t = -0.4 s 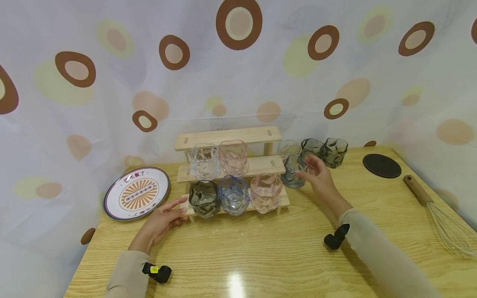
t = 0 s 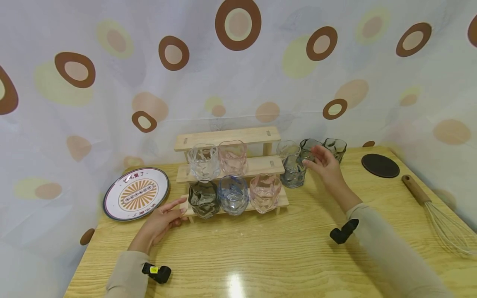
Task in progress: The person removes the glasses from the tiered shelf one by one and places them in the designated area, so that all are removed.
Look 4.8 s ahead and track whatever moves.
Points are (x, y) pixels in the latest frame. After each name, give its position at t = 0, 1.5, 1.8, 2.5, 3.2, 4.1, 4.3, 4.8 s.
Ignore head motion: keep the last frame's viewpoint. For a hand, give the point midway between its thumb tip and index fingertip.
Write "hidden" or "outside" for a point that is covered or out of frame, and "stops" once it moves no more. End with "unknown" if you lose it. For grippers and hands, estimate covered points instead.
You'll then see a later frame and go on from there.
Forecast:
pink faceted glass: (233, 157) (233, 157) (233, 157) (233, 157) (234, 156) (258, 146) (272, 142) (307, 138)
right hand: (312, 152) (256, 146) (250, 147) (244, 147) (245, 147) (269, 133) (283, 129) (319, 128)

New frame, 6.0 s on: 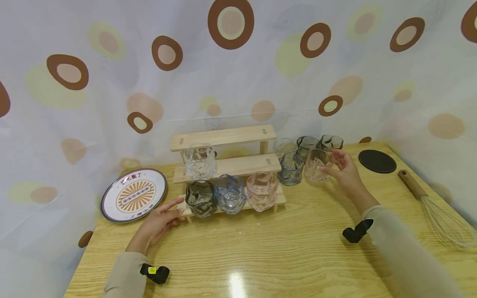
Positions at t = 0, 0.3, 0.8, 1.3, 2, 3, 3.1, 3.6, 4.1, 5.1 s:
right hand: (327, 157) (324, 158) (324, 159) (324, 159) (331, 155) (293, 139) (283, 141) (247, 150) (226, 153) (208, 153)

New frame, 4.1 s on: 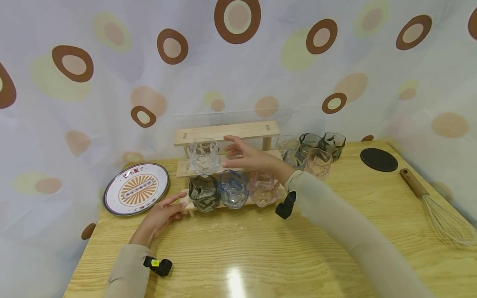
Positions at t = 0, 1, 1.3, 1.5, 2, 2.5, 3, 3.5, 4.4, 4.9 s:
clear faceted glass: (204, 156) (204, 156) (204, 156) (204, 155) (206, 154) (219, 148) (267, 137) (320, 133) (352, 157) (347, 164)
right hand: (230, 149) (212, 149) (211, 150) (211, 149) (214, 146) (227, 140) (274, 130) (327, 126) (358, 150) (352, 155)

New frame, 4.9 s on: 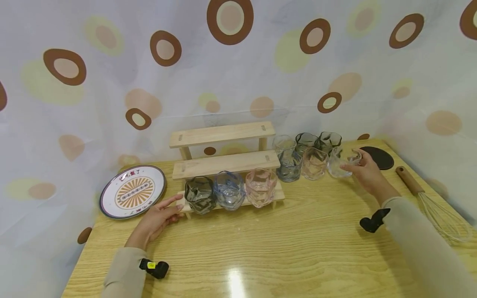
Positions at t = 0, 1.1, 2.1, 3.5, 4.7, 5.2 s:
pink faceted glass: (261, 187) (261, 187) (261, 187) (259, 187) (297, 183) (300, 184)
right hand: (348, 154) (353, 155) (330, 159) (267, 180) (304, 176) (305, 178)

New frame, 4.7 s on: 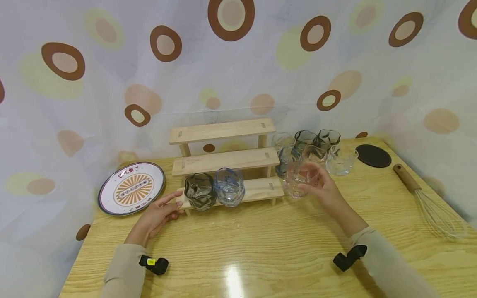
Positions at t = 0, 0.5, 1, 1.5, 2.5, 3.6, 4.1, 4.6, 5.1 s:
right hand: (303, 173) (304, 176) (303, 176) (302, 175) (315, 165) (252, 174) (242, 179) (239, 180) (238, 180)

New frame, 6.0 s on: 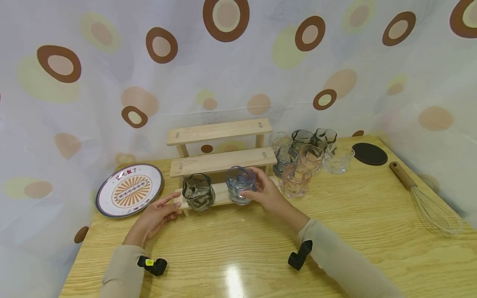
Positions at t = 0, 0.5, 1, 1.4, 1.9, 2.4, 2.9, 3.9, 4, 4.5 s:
blue faceted glass: (241, 185) (273, 181) (321, 167) (335, 168) (326, 176) (325, 178) stops
right hand: (249, 179) (280, 176) (327, 163) (340, 164) (331, 171) (333, 172) (330, 173) (326, 157) (315, 159) (263, 171)

